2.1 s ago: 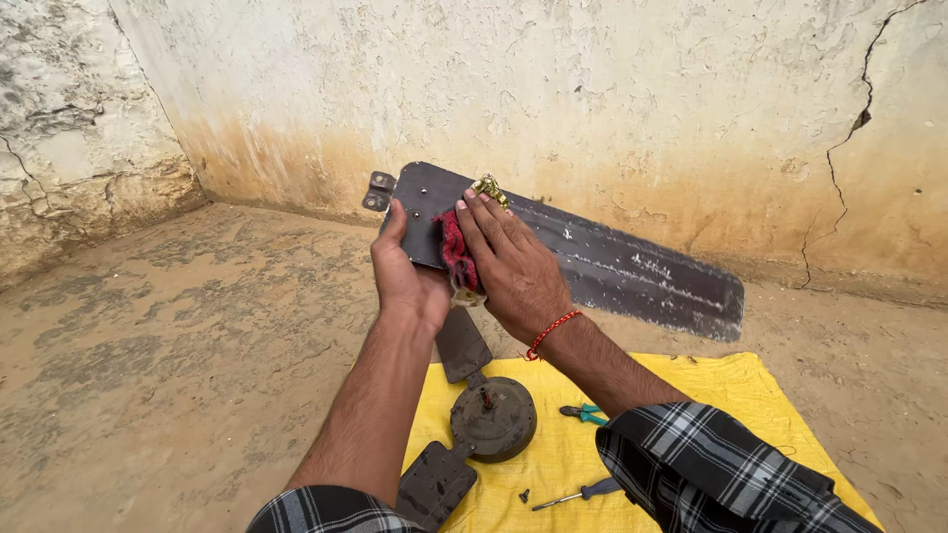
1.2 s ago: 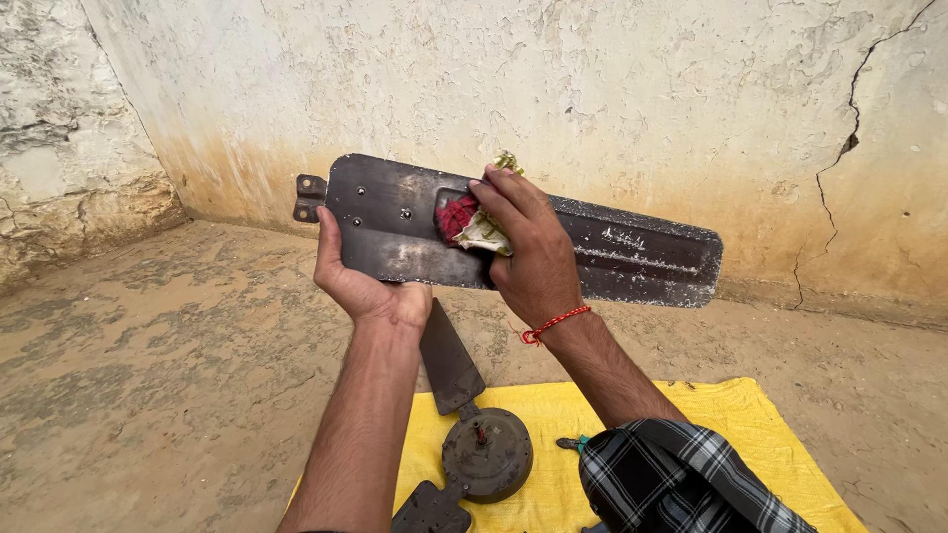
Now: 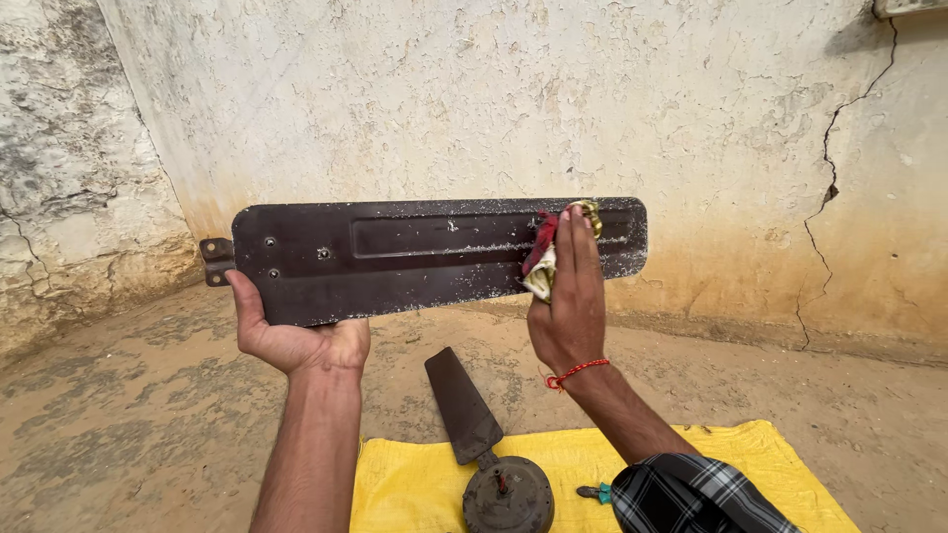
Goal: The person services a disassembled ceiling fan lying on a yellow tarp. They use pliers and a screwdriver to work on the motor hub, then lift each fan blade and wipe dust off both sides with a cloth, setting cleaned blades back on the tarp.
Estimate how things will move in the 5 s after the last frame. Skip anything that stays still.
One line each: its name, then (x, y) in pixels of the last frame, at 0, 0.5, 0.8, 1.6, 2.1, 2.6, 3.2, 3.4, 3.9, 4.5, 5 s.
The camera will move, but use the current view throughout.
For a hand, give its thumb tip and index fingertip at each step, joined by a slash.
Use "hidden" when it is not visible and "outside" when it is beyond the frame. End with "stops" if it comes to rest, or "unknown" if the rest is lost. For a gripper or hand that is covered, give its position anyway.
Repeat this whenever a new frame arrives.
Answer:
dark brown fan blade: (441, 255) (460, 259) (466, 257) (462, 269) (501, 293) (508, 286) (530, 317) (543, 320) (565, 300) (551, 283) (498, 271)
red and green patterned cloth: (554, 249) (489, 276) (566, 279) (586, 293) (465, 304) (467, 299) (541, 289) (532, 271) (457, 290) (460, 293) (561, 282)
left hand: (232, 270)/(258, 232) (264, 261)/(291, 229) (288, 255)/(309, 229) (295, 254)/(320, 227) (346, 253)/(371, 229) (359, 251)/(386, 230) (421, 272)/(434, 277) (437, 260)/(448, 305) (378, 255)/(413, 266) (366, 253)/(400, 259) (284, 258)/(318, 259)
right hand: (555, 278)/(567, 212) (515, 307)/(502, 239) (564, 303)/(578, 249) (583, 315)/(596, 265) (489, 331)/(470, 268) (469, 350)/(475, 266) (541, 315)/(522, 295) (552, 300)/(518, 261) (439, 335)/(451, 263) (470, 357)/(456, 265) (579, 320)/(555, 253)

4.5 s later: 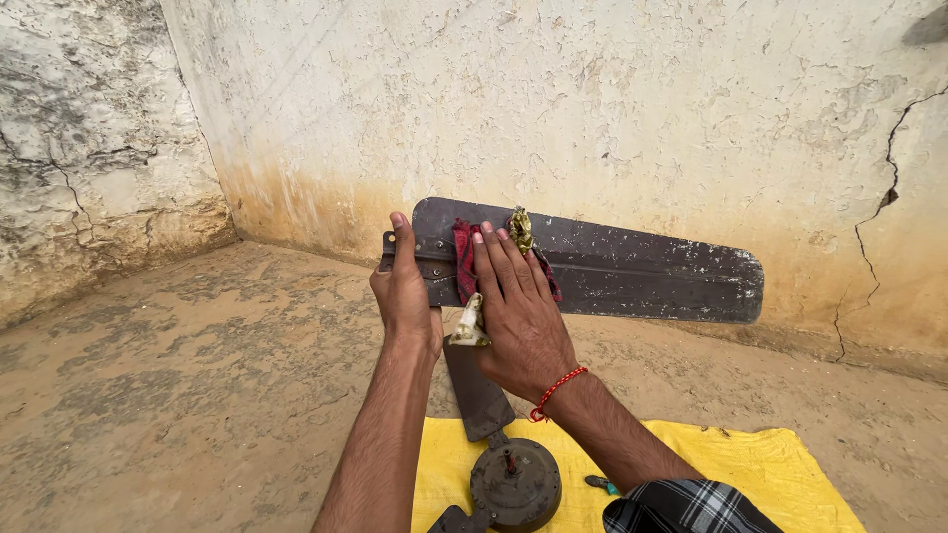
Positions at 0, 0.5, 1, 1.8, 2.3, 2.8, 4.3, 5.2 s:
dark brown fan blade: (581, 268) (526, 252) (551, 257) (509, 257) (499, 260) (562, 293) (542, 289) (502, 241)
red and green patterned cloth: (486, 271) (590, 268) (506, 268) (532, 277) (647, 267) (466, 288) (510, 275) (529, 268)
left hand: (395, 221)/(427, 231) (314, 220)/(346, 224) (336, 215)/(369, 221) (298, 217)/(329, 222) (275, 214)/(314, 217) (372, 219)/(401, 227) (372, 230)/(400, 244) (302, 208)/(340, 208)
right hand: (490, 337)/(484, 242) (606, 309)/(587, 238) (530, 321)/(503, 244) (540, 318)/(530, 249) (631, 301)/(672, 227) (472, 329)/(474, 250) (505, 322)/(523, 238) (533, 308)/(537, 243)

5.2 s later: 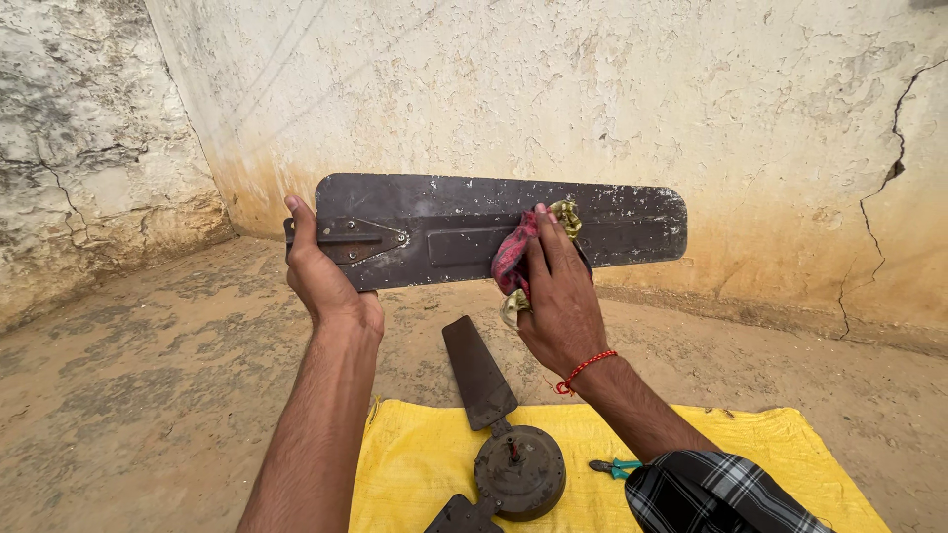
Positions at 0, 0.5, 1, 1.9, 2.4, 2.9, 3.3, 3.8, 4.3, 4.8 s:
dark brown fan blade: (496, 228) (517, 233) (533, 247) (594, 322) (538, 365) (526, 380) (491, 390) (495, 394) (490, 387) (491, 386)
red and green patterned cloth: (526, 255) (550, 236) (509, 250) (502, 233) (495, 226) (514, 252) (511, 260) (510, 263) (528, 249) (518, 261)
left hand: (287, 200)/(328, 198) (292, 196)/(331, 202) (339, 191)/(352, 186) (450, 216)/(470, 254) (430, 197)/(471, 252) (477, 203)/(469, 276) (453, 190)/(473, 264) (457, 186)/(459, 266) (448, 168)/(482, 244) (487, 189)/(479, 244)
right hand: (531, 295)/(533, 229) (546, 279)/(550, 190) (521, 274)/(505, 228) (459, 260)/(495, 194) (489, 236)/(510, 185) (498, 218)/(501, 229) (503, 218)/(495, 242) (488, 228)/(490, 223) (519, 202)/(512, 238) (481, 248)/(485, 237)

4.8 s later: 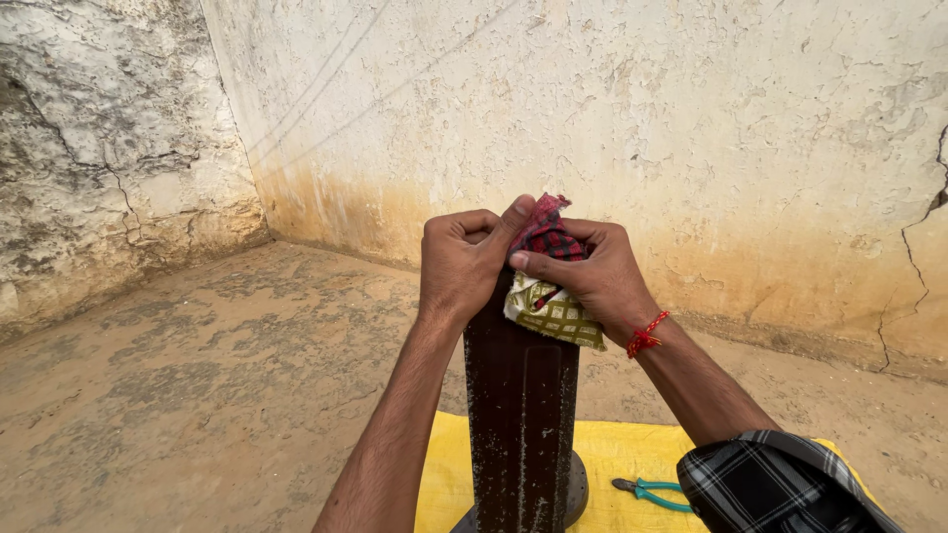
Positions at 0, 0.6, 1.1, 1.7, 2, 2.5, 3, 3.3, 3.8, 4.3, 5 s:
dark brown fan blade: (521, 392) (524, 377) (538, 360) (534, 316) (517, 304) (438, 278) (451, 262) (469, 250) (468, 248) (521, 248) (606, 236)
red and green patterned cloth: (551, 274) (540, 278) (541, 292) (554, 291) (542, 285) (594, 299) (619, 277) (641, 238) (650, 256) (593, 285) (724, 252)
left hand: (526, 206)/(515, 257) (466, 188)/(467, 243) (417, 177)/(436, 206) (353, 200)/(381, 218) (419, 213)/(425, 217) (285, 224)/(313, 248) (285, 254)/(321, 294) (305, 268)/(340, 284) (294, 257)/(327, 294) (356, 265)/(385, 274) (399, 238)/(431, 243)
right hand: (517, 261)/(520, 250) (519, 265)/(521, 277) (518, 275)/(524, 296) (527, 271)/(552, 302) (513, 265)/(531, 281) (572, 298)/(590, 300) (614, 249)/(624, 258) (621, 222)/(626, 239) (648, 233)/(649, 241) (557, 254)/(555, 274) (713, 209)/(705, 210)

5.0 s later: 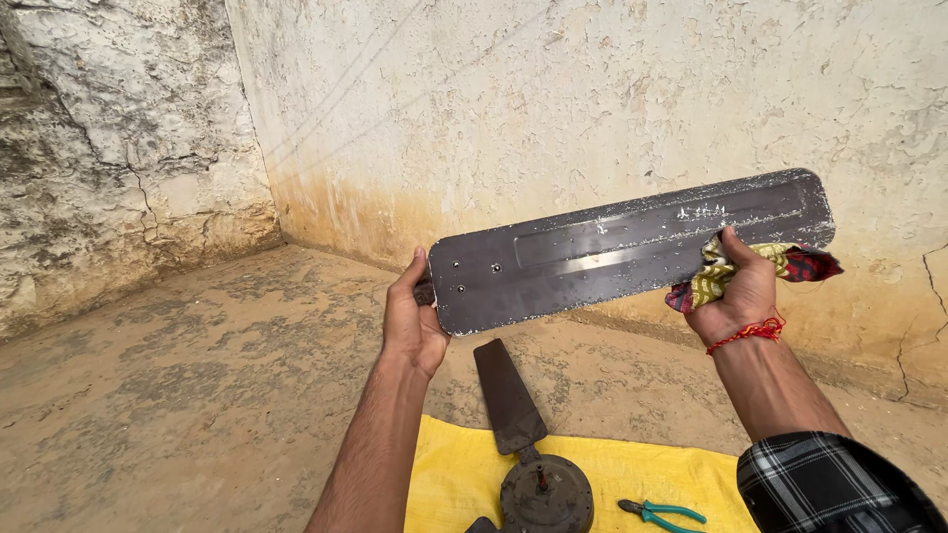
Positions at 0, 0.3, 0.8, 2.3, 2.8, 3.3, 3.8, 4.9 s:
dark brown fan blade: (622, 252) (651, 249) (656, 242) (569, 279) (590, 270) (576, 252) (606, 296) (590, 297)
red and green patterned cloth: (741, 272) (681, 285) (575, 313) (630, 275) (577, 280) (498, 329) (550, 306) (573, 293)
left hand: (415, 246)/(446, 252) (480, 267)/(480, 271) (508, 245)/(505, 257) (412, 273)/(408, 275) (432, 260)/(431, 263) (421, 250)/(420, 252) (458, 263)/(460, 271) (414, 267)/(424, 271)
right hand: (730, 229)/(723, 230) (731, 247)/(671, 233) (609, 245)/(564, 240) (565, 288)/(595, 312) (533, 305)/(539, 304) (474, 365)/(466, 335) (507, 327)/(522, 330) (531, 315)/(548, 322)

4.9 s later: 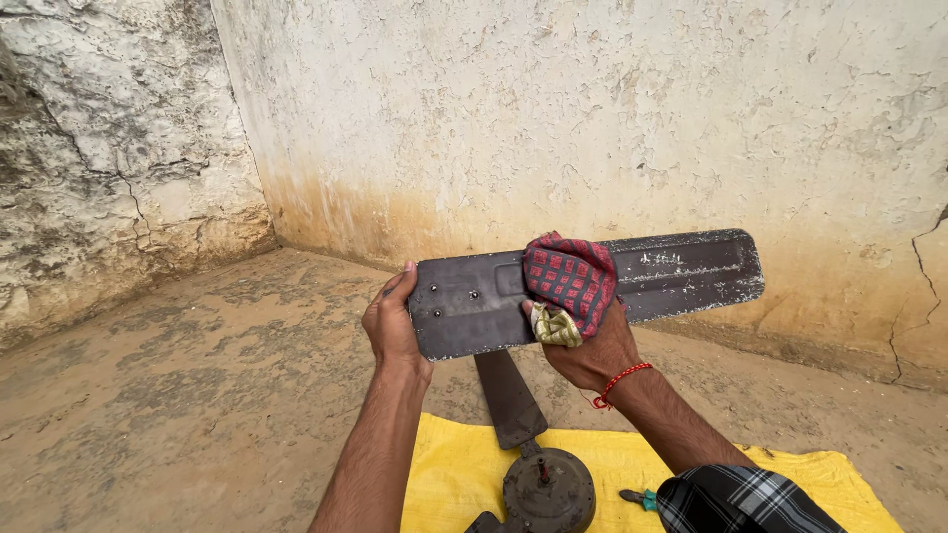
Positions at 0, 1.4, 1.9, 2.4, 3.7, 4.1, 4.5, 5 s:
dark brown fan blade: (585, 289) (587, 293) (594, 288) (601, 321) (598, 306) (532, 300) (510, 305) (491, 311)
red and green patterned cloth: (569, 286) (550, 316) (501, 343) (479, 354) (529, 317) (622, 317) (674, 320) (678, 330)
left hand: (410, 265)/(420, 268) (432, 258)/(439, 264) (434, 255)/(445, 259) (429, 266)/(455, 275) (401, 266)/(436, 261) (333, 268)/(368, 265) (300, 283)/(334, 277) (298, 289)/(323, 284)
right hand: (527, 309)/(544, 314) (530, 353)/(519, 337) (482, 381)/(462, 335) (468, 416)/(441, 347) (497, 347)/(505, 301) (591, 334)/(595, 293) (636, 331)/(651, 288) (640, 332)/(648, 313)

